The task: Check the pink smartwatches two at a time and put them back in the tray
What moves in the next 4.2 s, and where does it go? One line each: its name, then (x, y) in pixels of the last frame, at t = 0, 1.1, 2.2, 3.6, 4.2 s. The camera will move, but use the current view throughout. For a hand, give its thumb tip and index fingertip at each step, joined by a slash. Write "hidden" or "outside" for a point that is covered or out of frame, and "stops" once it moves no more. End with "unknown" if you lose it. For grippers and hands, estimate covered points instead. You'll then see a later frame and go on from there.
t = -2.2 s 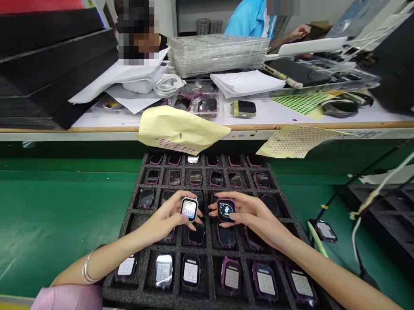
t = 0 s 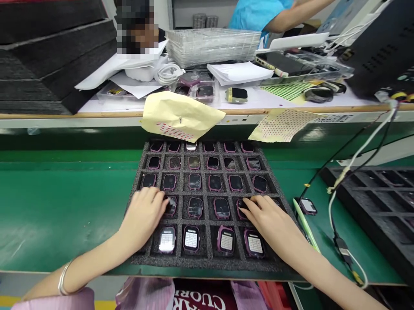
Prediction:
pink smartwatch: (169, 206) (180, 189) (180, 192) (178, 190) (177, 189)
pink smartwatch: (243, 208) (223, 191) (218, 196) (225, 195) (227, 193)
left hand: (168, 200)/(165, 197) (192, 195)/(194, 184) (189, 198)/(191, 179) (186, 194)/(188, 180) (185, 194)/(187, 178)
right hand: (244, 206)/(244, 206) (219, 183)/(206, 178) (222, 195)/(210, 183) (226, 197)/(218, 186) (230, 195)/(222, 183)

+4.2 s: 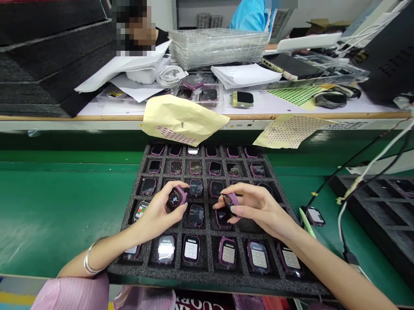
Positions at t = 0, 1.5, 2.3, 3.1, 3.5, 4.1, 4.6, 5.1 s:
pink smartwatch: (176, 198) (187, 203) (181, 205) (178, 201) (183, 206) (184, 209) (185, 210) (181, 212)
pink smartwatch: (230, 203) (223, 208) (250, 217) hidden hidden hidden hidden hidden
pink smartwatch: (223, 219) (223, 219) (223, 219) (226, 220) (215, 207) (217, 211) (214, 207) (215, 211)
left hand: (185, 203)/(187, 185) (191, 207)/(195, 193) (190, 220)/(189, 192) (190, 211)/(187, 191) (195, 215)/(193, 196) (196, 221)/(193, 201) (195, 221)/(194, 201) (186, 220)/(189, 208)
right hand: (233, 207)/(224, 194) (221, 207)/(212, 194) (251, 227)/(240, 205) (215, 221)/(219, 222) (213, 204)/(203, 188) (216, 212)/(203, 195) (218, 213)/(206, 191) (218, 220)/(206, 197)

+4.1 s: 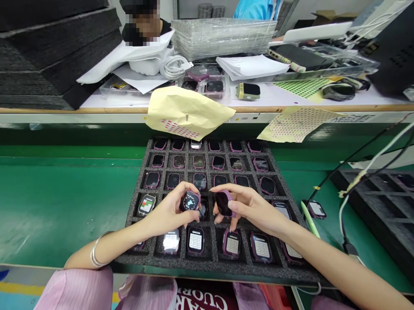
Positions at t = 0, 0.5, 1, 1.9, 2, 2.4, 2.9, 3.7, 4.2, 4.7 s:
left hand: (202, 213)/(199, 194) (202, 213)/(200, 194) (191, 213)/(195, 200) (189, 209)/(193, 199) (189, 209)/(192, 198) (189, 210)/(191, 199) (198, 209)/(197, 190) (198, 211)/(203, 192) (198, 210)/(202, 193) (197, 209)/(199, 193)
right hand: (223, 203)/(208, 188) (225, 205)/(212, 184) (225, 212)/(212, 190) (225, 215)/(211, 193) (225, 214)/(211, 193) (231, 217)/(216, 194) (228, 213)/(213, 191) (228, 206)/(214, 189) (223, 222)/(209, 190) (216, 214)/(207, 208)

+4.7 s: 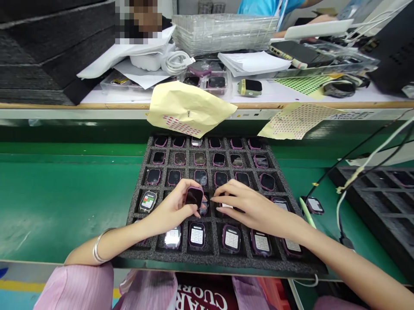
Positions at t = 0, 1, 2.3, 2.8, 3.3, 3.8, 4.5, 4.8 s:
pink smartwatch: (193, 198) (183, 195) (185, 200) (184, 198) (182, 199) (186, 195) (190, 189) (191, 191)
pink smartwatch: (203, 207) (207, 197) (212, 200) (214, 200) (219, 203) (211, 199) (216, 190) (218, 189)
left hand: (199, 204)/(201, 189) (194, 200)/(194, 187) (191, 207)/(194, 196) (191, 206)/(193, 195) (189, 206)/(191, 197) (197, 204)/(196, 185) (191, 194)/(197, 181) (193, 196)/(198, 181)
right hand: (218, 209)/(209, 204) (211, 203)/(196, 178) (215, 209)/(201, 187) (216, 212)/(202, 189) (219, 215)/(204, 190) (214, 204)/(201, 181) (219, 197)/(206, 175) (221, 194)/(209, 171)

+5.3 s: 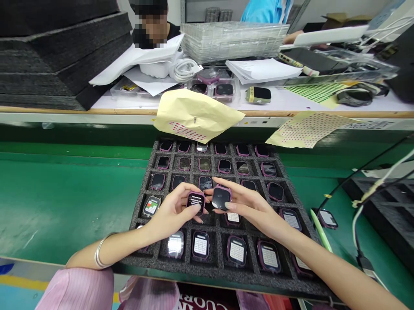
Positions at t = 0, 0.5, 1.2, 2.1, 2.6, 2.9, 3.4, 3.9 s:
pink smartwatch: (195, 202) (196, 207) (169, 207) stops
pink smartwatch: (221, 198) (221, 198) (218, 198) (209, 182) (209, 186) (208, 189) stops
pink smartwatch: (157, 182) (157, 182) (158, 180) (174, 171) (179, 184) stops
left hand: (202, 205)/(201, 195) (202, 203)/(202, 196) (163, 179)/(160, 178) (186, 175)/(187, 162) (188, 190)/(191, 169) (188, 193)/(192, 173) stops
right hand: (227, 203)/(214, 178) (227, 201)/(214, 178) (221, 201)/(210, 185) (210, 181)/(201, 168) (208, 188)/(201, 172) (207, 194)/(199, 175) stops

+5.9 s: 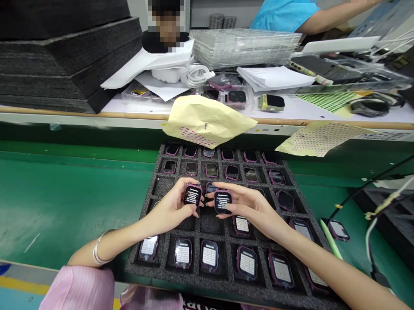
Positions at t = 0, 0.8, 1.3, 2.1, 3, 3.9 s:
pink smartwatch: (223, 201) (217, 211) (210, 219) stops
pink smartwatch: (191, 196) (193, 197) (172, 190) (159, 184) stops
pink smartwatch: (211, 188) (211, 188) (212, 189) (221, 194) (222, 194) (226, 195)
left hand: (197, 205)/(200, 184) (199, 195)/(201, 185) (182, 199)/(180, 175) (189, 185)/(190, 185) (203, 189)/(202, 180) (203, 195)/(206, 181)
right hand: (226, 204)/(214, 183) (217, 222)/(206, 196) (212, 189)/(207, 184) (212, 188)/(208, 184) (225, 194)/(212, 178) (226, 200)/(214, 181)

